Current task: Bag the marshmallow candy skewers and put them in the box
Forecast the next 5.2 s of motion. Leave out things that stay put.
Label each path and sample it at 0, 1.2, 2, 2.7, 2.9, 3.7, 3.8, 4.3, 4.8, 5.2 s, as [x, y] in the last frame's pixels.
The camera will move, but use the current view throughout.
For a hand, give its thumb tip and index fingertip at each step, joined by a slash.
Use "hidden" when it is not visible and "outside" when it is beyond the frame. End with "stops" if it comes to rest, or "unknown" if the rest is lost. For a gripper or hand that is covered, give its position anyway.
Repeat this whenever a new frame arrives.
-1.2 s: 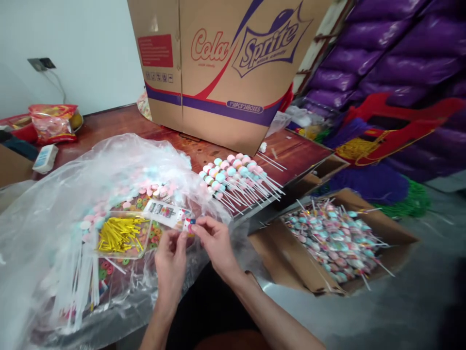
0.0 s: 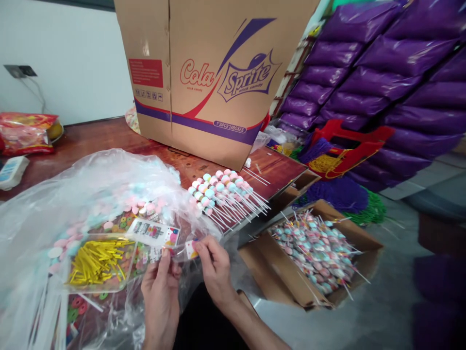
clear printed candy bag: [173, 254] [156, 242] [151, 246] [157, 244] [157, 244] [165, 242] [166, 242] [178, 244] [171, 244] [154, 257]
marshmallow skewer: hidden [199, 245] [197, 252] [198, 257] [197, 256] [189, 250] [186, 251] [181, 247] [171, 244] [154, 257]
left hand: [173, 250]/[167, 256] [151, 236]/[156, 238] [149, 241]/[151, 245] [153, 239]/[158, 243] [154, 240]/[159, 247] [172, 242]/[170, 244] [174, 243]/[169, 244] [184, 247]/[185, 246] [187, 256]/[190, 252] [169, 267]/[179, 266]
right hand: [199, 242]/[199, 258] [231, 259]/[225, 264] [234, 263]/[228, 269] [235, 268]/[230, 273] [234, 268]/[229, 273] [222, 269]/[215, 274] [220, 273]/[213, 279] [209, 271]/[205, 280] [193, 274]/[196, 296] [172, 278]/[182, 297]

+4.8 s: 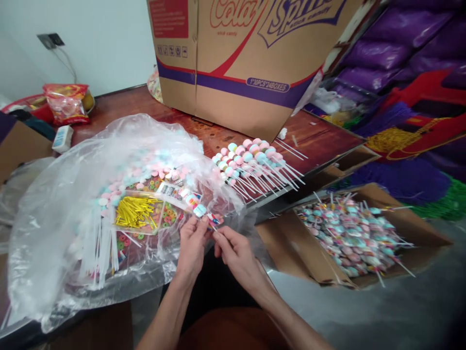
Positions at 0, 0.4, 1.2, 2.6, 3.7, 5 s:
clear printed candy bag: [196, 205] [182, 213] [81, 234] [147, 208] [192, 200] [254, 210]
marshmallow skewer: [196, 205] [182, 213] [81, 234] [147, 208] [192, 200] [254, 210]
gold twist tie: hidden hidden hidden [157, 225] [196, 223] [272, 249]
left hand: [211, 216]/[213, 214] [195, 222]/[203, 223] [93, 251]/[103, 255] [149, 229]/[149, 232] [195, 219]/[193, 223] [275, 245]/[274, 246]
right hand: [216, 231]/[218, 249] [198, 231]/[205, 248] [147, 213]/[143, 208] [155, 227]/[159, 231] [206, 220]/[195, 221] [282, 257]/[268, 259]

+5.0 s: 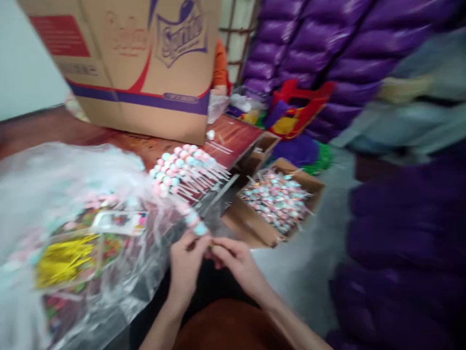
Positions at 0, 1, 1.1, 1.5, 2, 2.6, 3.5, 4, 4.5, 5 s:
clear printed candy bag: hidden [139, 231] [135, 234] [131, 248] [134, 240] [124, 235] [121, 234] [127, 236] [132, 234] [138, 234]
marshmallow skewer: hidden hidden hidden hidden hidden hidden [164, 229] [163, 239] [161, 238] [159, 239]
left hand: [210, 238]/[211, 239] [138, 235]/[140, 232] [132, 243]/[138, 241] [130, 243]/[131, 249] [124, 236]/[130, 243] [112, 228]/[119, 236] [114, 228]/[124, 231] [123, 231]/[135, 231] [134, 231]/[139, 230] [140, 230]/[145, 229]
right hand: [213, 248]/[206, 254] [142, 231]/[147, 234] [142, 231]/[150, 236] [144, 234]/[157, 245] [155, 224]/[168, 238] [167, 190]/[170, 195] [191, 239]/[184, 242] [190, 243]/[186, 249] [186, 245]/[182, 250] [180, 247]/[178, 256]

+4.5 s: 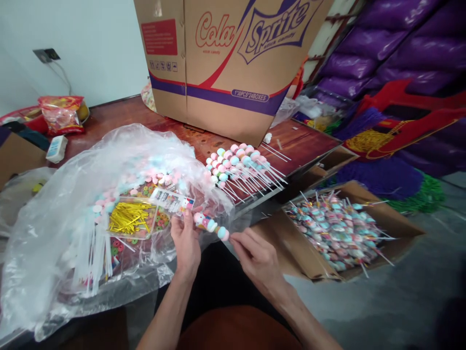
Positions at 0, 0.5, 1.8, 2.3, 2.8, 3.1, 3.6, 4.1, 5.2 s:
clear printed candy bag: [186, 212] [191, 213] [201, 212] [199, 212] [201, 211] [191, 206] [176, 216] [99, 239] [136, 218]
marshmallow skewer: [209, 224] [207, 224] [204, 216] [202, 215] [201, 211] [191, 206] [176, 216] [99, 239] [136, 218]
left hand: [190, 210]/[190, 210] [195, 211]/[195, 211] [206, 213]/[209, 217] [201, 212]/[205, 214] [211, 218]/[213, 217] [200, 217]/[204, 216] [192, 227]/[200, 222] [109, 255]/[119, 252] [136, 239]/[135, 241]
right hand: [234, 239]/[228, 242] [226, 239]/[222, 246] [218, 234]/[214, 239] [213, 234]/[213, 241] [210, 222]/[212, 234] [208, 240]/[210, 252] [194, 234]/[195, 243] [133, 250]/[142, 266] [133, 243]/[146, 247]

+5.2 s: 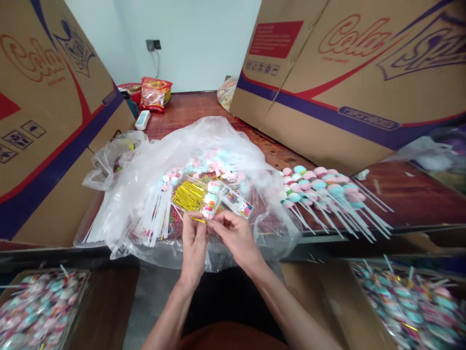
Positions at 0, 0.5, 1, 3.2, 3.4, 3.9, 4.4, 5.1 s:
clear printed candy bag: [211, 199] [231, 202] [245, 210] hidden hidden hidden hidden hidden
marshmallow skewer: [211, 199] [231, 202] [245, 210] hidden hidden hidden hidden hidden
gold twist tie: [200, 220] [226, 221] [242, 231] hidden hidden hidden hidden hidden
clear printed candy bag: hidden hidden hidden [236, 195] [236, 195] [260, 225] [266, 224] [257, 209]
left hand: [208, 218]/[202, 218] [230, 218]/[222, 226] [246, 227]/[239, 231] [243, 203]/[240, 198] [240, 202]/[242, 204] [261, 225]/[255, 224] [265, 219]/[257, 220] [254, 203]/[247, 210]
right hand: [207, 221]/[214, 229] [231, 221]/[232, 229] [247, 229]/[247, 236] [401, 291]/[376, 283] [326, 258]/[310, 255] [264, 221]/[260, 227] [280, 225]/[280, 245] [295, 202]/[290, 205]

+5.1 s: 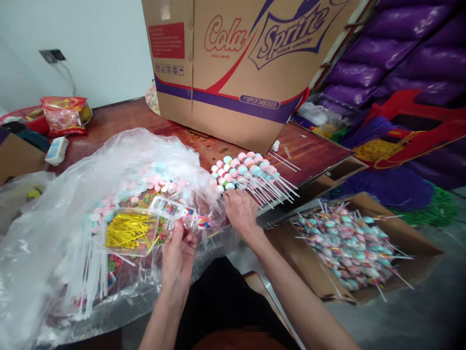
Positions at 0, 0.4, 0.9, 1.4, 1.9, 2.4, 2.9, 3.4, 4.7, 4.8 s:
marshmallow skewer: hidden [226, 197] [224, 228] [223, 242] [224, 242] [222, 238] [219, 241] [210, 243] [190, 227] [191, 225]
left hand: [182, 218]/[181, 225] [178, 218]/[176, 225] [180, 220]/[179, 227] [179, 225]/[180, 229] [181, 226]/[183, 227] [179, 223]/[180, 227] [183, 225]/[186, 227] [189, 224]/[191, 224] [200, 233]/[202, 230] [202, 234]/[204, 231]
right hand: [228, 195]/[226, 199] [247, 215]/[242, 218] [267, 249]/[257, 252] [268, 259]/[260, 262] [262, 258]/[260, 267] [258, 258]/[254, 266] [255, 258]/[252, 266] [243, 258]/[239, 265] [218, 257]/[213, 263] [217, 261]/[217, 274]

